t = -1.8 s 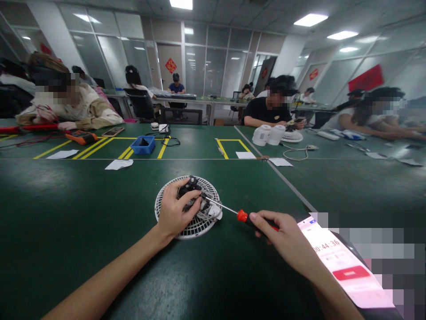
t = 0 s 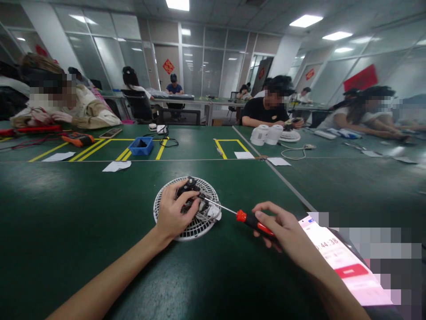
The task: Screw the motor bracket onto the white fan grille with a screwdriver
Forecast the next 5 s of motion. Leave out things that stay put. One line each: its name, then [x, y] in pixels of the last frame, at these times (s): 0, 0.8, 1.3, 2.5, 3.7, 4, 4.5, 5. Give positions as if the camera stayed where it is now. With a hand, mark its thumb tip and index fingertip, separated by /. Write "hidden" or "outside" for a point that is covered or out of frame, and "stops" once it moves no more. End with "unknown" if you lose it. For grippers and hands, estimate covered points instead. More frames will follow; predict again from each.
white fan grille with motor: [186, 208] [186, 208] [186, 208] [186, 208] [183, 228] [182, 231] stops
left hand: [195, 198]/[196, 194] [196, 198]/[195, 195] [196, 199]/[195, 195] [196, 198]/[195, 194] [196, 211]/[194, 212] [195, 212]/[192, 214] stops
right hand: [253, 210]/[251, 213] [251, 230]/[257, 223] [250, 230]/[256, 224] [246, 222]/[246, 223] [257, 216]/[257, 207] [252, 205]/[245, 214] [257, 216]/[256, 203] [260, 216]/[253, 200]

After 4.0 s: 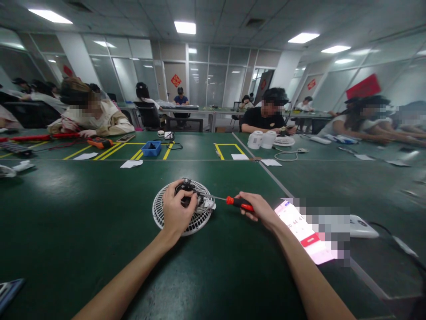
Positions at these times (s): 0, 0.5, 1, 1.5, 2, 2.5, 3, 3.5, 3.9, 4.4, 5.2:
right hand: [237, 189]/[234, 198] [239, 195]/[241, 189] [242, 195]/[240, 187] [241, 192]/[235, 192] [241, 188]/[234, 194] [241, 195]/[237, 189] [239, 202]/[239, 188] [241, 193]/[236, 188] [244, 188]/[239, 187] [240, 201]/[239, 187] [242, 196]/[240, 187]

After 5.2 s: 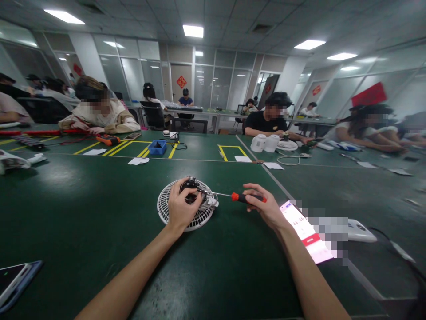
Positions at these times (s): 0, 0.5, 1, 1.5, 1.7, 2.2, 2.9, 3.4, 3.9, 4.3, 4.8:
right hand: [246, 196]/[244, 187] [246, 194]/[243, 187] [249, 191]/[245, 185] [247, 194]/[248, 180] [247, 200]/[249, 180] [250, 187]/[241, 185] [252, 186]/[243, 188] [247, 199]/[252, 193] [248, 207]/[254, 198] [245, 194]/[244, 183] [243, 193]/[246, 191]

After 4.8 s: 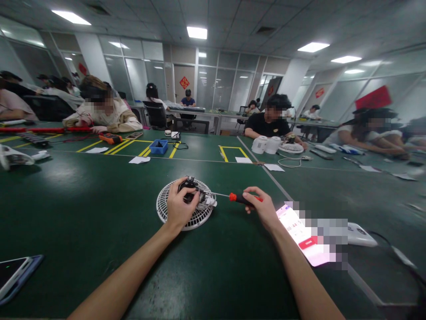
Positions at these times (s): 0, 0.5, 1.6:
red and black screwdriver: [234, 196] [236, 196] [226, 192]
right hand: [242, 193]/[245, 192] [244, 191]/[249, 190] [221, 190]/[226, 181]

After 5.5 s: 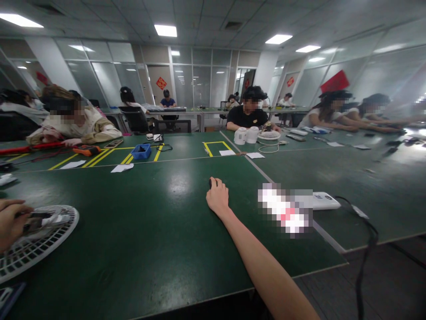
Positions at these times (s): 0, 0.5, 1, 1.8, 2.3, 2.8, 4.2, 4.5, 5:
white fan grille with motor: hidden [33, 236] [33, 236] hidden hidden hidden [178, 194] stops
right hand: [212, 191]/[211, 179] [211, 190]/[211, 179] [211, 192]/[210, 180] [210, 196]/[201, 193] [207, 199]/[204, 198] [207, 199]/[204, 199] [189, 198]/[187, 198] [184, 204]/[184, 205] [184, 203]/[186, 206]

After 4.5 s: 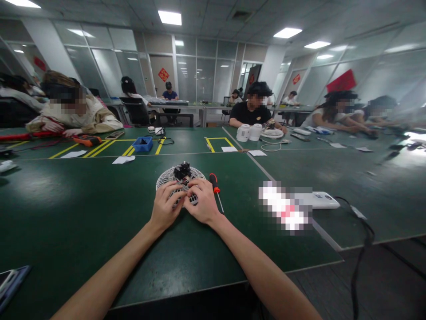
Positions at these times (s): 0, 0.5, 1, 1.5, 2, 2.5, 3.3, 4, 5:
red and black screwdriver: [217, 190] [217, 190] [217, 190] [217, 190] [213, 182] [215, 184] [209, 180] stops
right hand: [187, 197]/[187, 199] [186, 197]/[188, 199] [184, 197]/[184, 198] [184, 194]/[184, 195] [212, 184]/[216, 175] [214, 182]/[219, 175] [217, 176]/[224, 166] [218, 175]/[226, 167] [217, 176]/[226, 162]

